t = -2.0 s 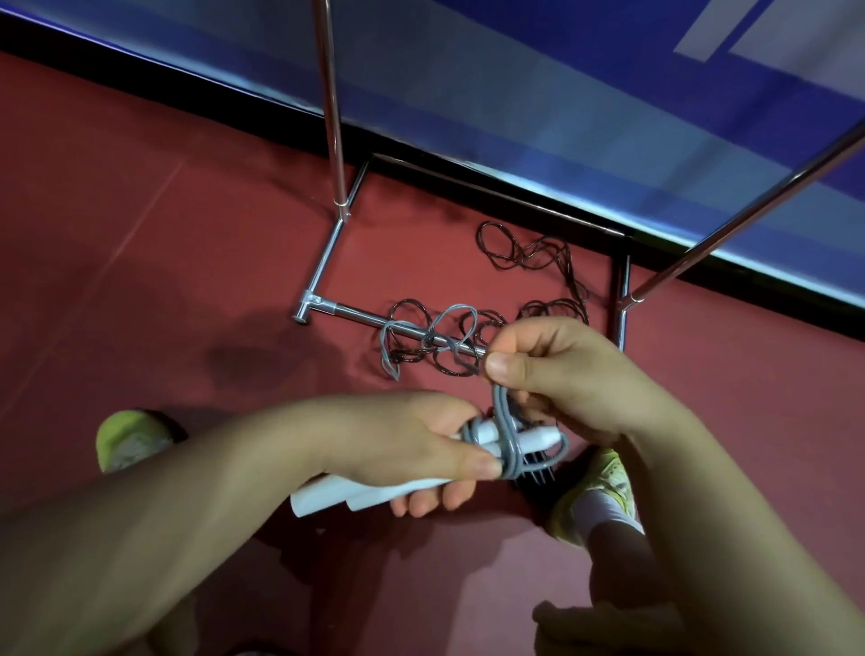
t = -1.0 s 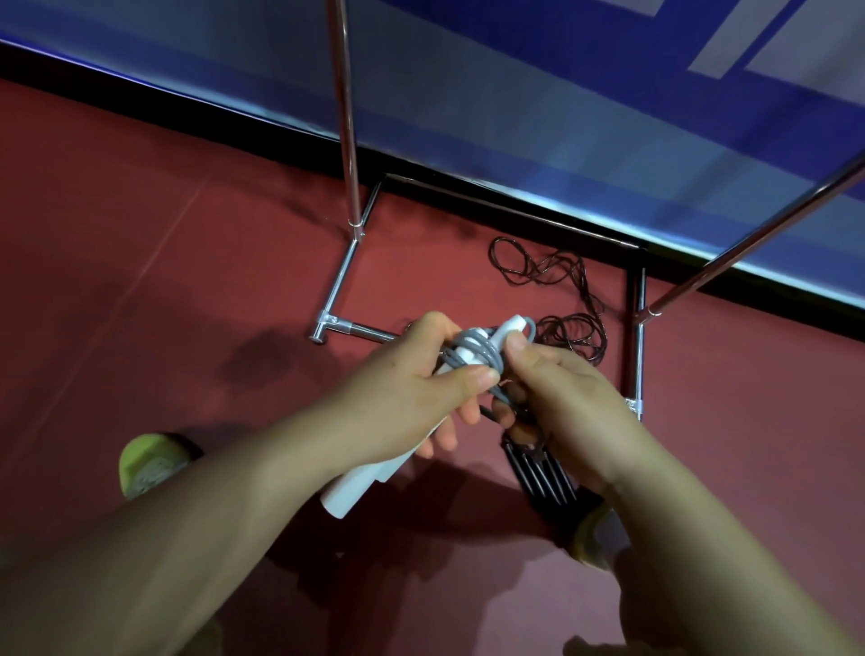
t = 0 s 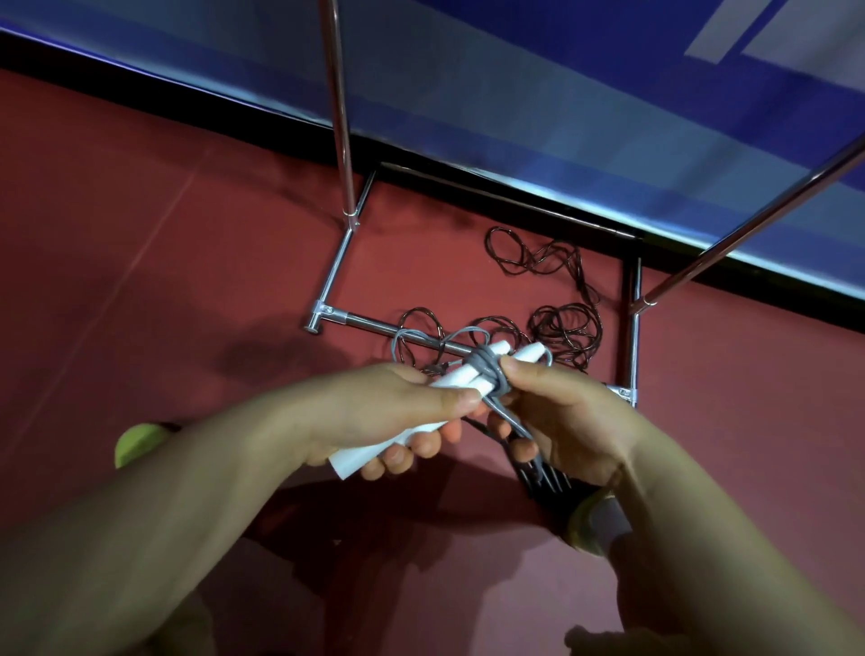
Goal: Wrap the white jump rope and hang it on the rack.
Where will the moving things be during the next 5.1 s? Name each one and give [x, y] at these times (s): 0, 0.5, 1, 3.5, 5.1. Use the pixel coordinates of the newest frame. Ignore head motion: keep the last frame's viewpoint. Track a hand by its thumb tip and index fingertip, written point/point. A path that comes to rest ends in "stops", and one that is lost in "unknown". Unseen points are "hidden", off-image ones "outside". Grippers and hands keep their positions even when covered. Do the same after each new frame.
white-handled jump rope with gray cord: [462, 384] [441, 366] [451, 379] [455, 362] hidden
left hand: [488, 399]/[458, 437] [463, 379]/[407, 387] [469, 375]/[459, 436] [432, 347]/[440, 419] unknown
right hand: [493, 365]/[465, 389] [483, 336]/[440, 400] [478, 344]/[462, 389] [485, 356]/[470, 404] unknown

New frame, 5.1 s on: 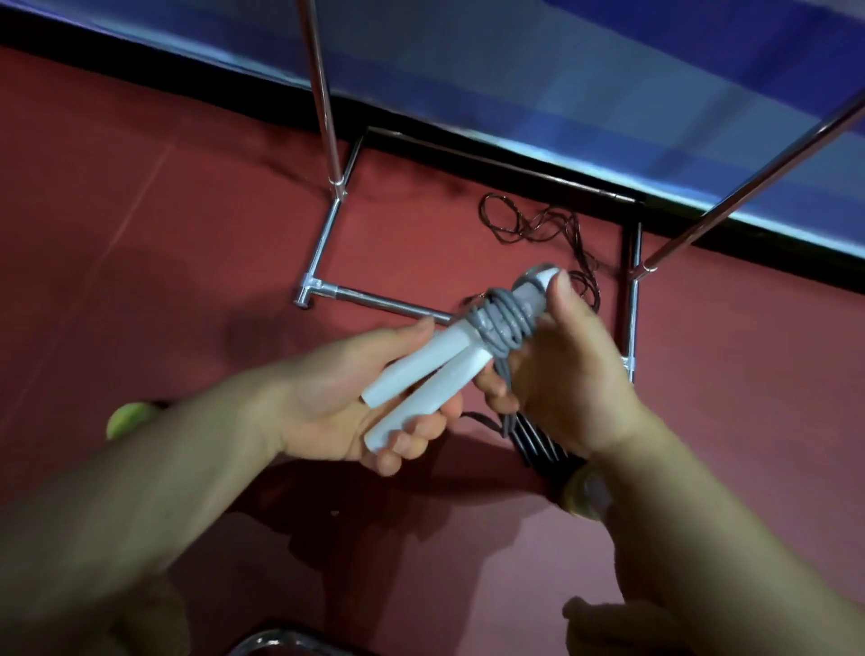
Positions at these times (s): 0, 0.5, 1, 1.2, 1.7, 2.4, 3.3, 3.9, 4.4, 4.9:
white-handled jump rope with gray cord: hidden [446, 366] [430, 355] [431, 358] [434, 338] [442, 340] [435, 355] [428, 319] [450, 334] [467, 346]

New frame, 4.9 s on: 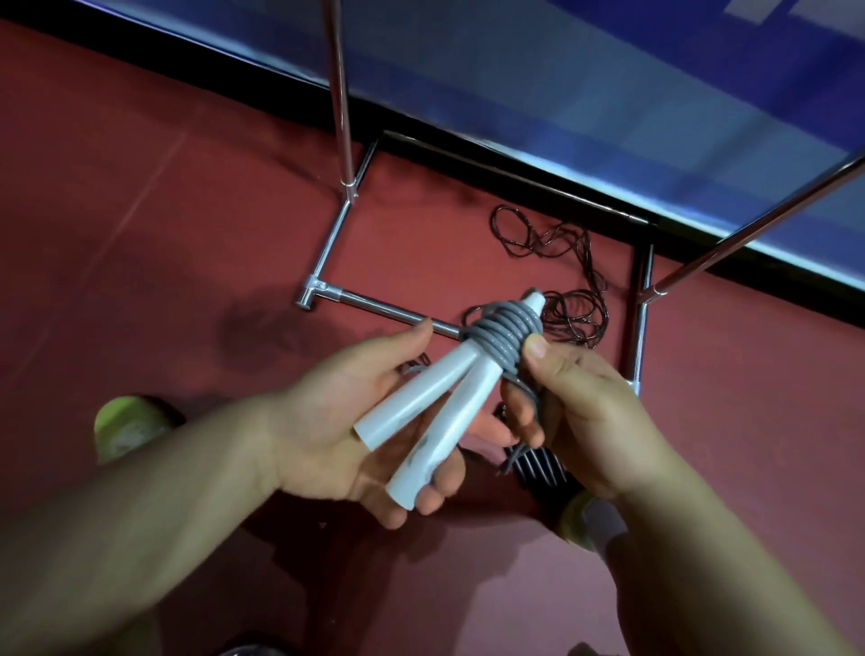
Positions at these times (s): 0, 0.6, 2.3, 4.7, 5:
white-handled jump rope with gray cord: [476, 365] [455, 367] [456, 350] [492, 324] [510, 305]
left hand: [464, 326]/[486, 353] [434, 345]/[430, 411] [446, 341]/[447, 410] [474, 323]/[454, 365] [505, 338]/[468, 313]
right hand: [518, 338]/[517, 409] [493, 343]/[456, 420] [486, 327]/[454, 350] [530, 300]/[515, 321] [508, 288]/[519, 281]

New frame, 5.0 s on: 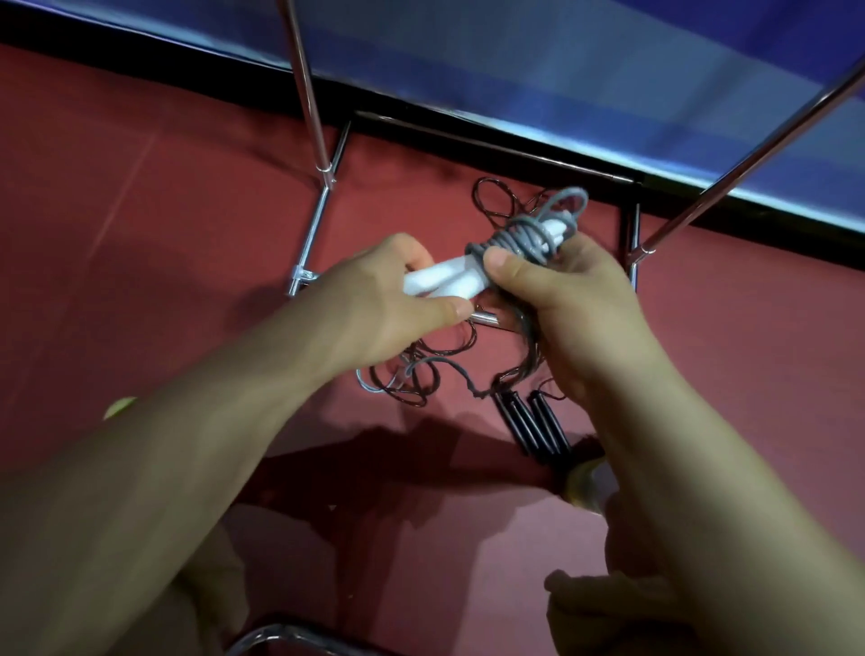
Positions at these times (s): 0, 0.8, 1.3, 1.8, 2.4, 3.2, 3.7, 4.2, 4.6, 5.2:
white-handled jump rope with gray cord: [480, 268] [498, 324] hidden hidden hidden hidden hidden hidden hidden hidden
left hand: [476, 301]/[441, 281] [480, 314]/[467, 422] unknown
right hand: [474, 250]/[490, 244] [525, 316]/[506, 306] unknown

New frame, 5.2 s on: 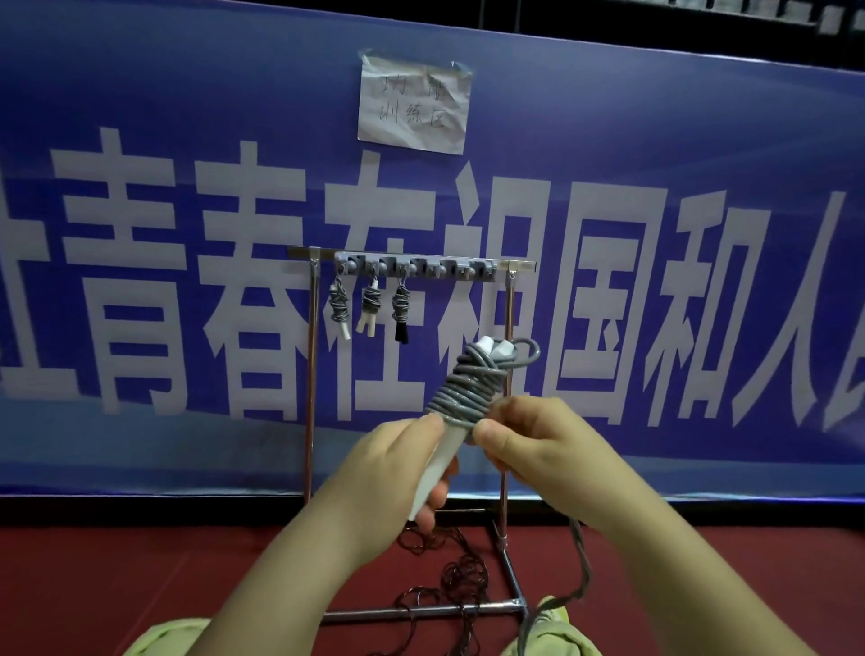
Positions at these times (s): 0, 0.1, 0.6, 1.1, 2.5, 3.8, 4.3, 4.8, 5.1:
white-handled jump rope with gray cord: [459, 410] [461, 409] [459, 385] [446, 397] [463, 419] [469, 399] [457, 421] [469, 401] [468, 405]
left hand: [449, 406]/[467, 458] [412, 393]/[445, 445] [442, 382]/[444, 401] [451, 419]/[432, 417] [444, 438]/[422, 446] [447, 390]/[476, 463] [433, 425]/[439, 468] [462, 423]/[443, 427] [420, 394]/[468, 462]
right hand: [466, 422]/[466, 443] [467, 425]/[481, 451] [460, 402]/[442, 435] [461, 399]/[452, 446] [456, 412]/[450, 450] [460, 392]/[476, 447] [454, 413]/[488, 483] [464, 386]/[453, 451] [463, 398]/[475, 447]

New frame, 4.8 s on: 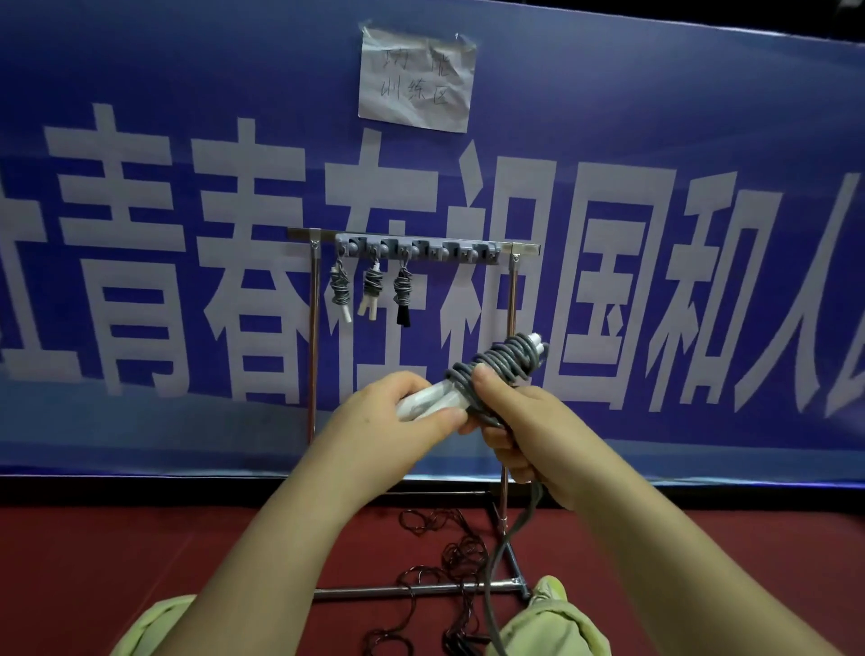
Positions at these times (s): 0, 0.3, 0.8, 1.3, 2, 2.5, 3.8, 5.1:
white-handled jump rope with gray cord: [473, 380] [473, 384] [457, 378] [458, 379] [470, 364] [472, 371] [459, 389] [454, 401]
left hand: [466, 402]/[447, 406] [423, 372]/[472, 442] [433, 367]/[479, 447] [438, 377]/[439, 430] [496, 410]/[447, 389] [442, 353]/[539, 453] [438, 382]/[439, 452] [416, 378]/[450, 462]
right hand: [469, 365]/[456, 431] [468, 376]/[479, 426] [471, 364]/[474, 433] [473, 367]/[472, 445] [460, 350]/[459, 407] [475, 362]/[454, 388] [457, 384]/[484, 440] [458, 405]/[455, 422]

